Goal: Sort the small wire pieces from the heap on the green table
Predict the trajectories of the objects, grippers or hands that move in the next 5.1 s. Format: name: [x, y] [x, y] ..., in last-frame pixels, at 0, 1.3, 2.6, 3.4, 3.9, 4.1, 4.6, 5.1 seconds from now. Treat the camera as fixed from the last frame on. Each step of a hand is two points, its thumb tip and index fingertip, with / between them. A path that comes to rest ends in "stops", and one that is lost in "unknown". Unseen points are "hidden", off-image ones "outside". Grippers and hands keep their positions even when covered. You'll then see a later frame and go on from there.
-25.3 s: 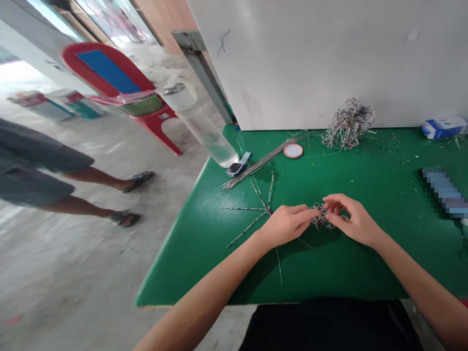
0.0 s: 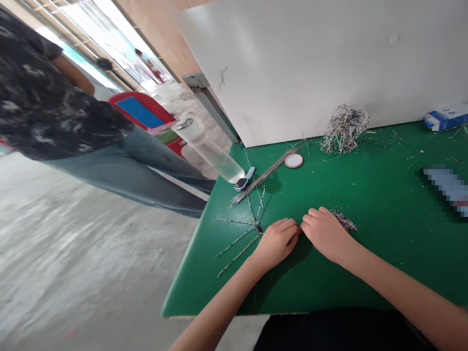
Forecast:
star-shaped beaded wire frame: [258, 228] [262, 230] [263, 233] [264, 237] [263, 232] [262, 231] [265, 227] [266, 232]
left hand: [295, 230]/[296, 240] [299, 226]/[304, 233] [301, 228]/[302, 237] [302, 228]/[307, 233] [298, 228]/[307, 229] [298, 229]/[306, 234] [291, 228]/[295, 229] [289, 228]/[291, 227]
right hand: [306, 226]/[309, 235] [310, 224]/[313, 229] [314, 228]/[307, 231] [314, 226]/[308, 230] [311, 226]/[308, 228] [312, 227]/[308, 231] [315, 222]/[311, 226] [320, 219]/[312, 224]

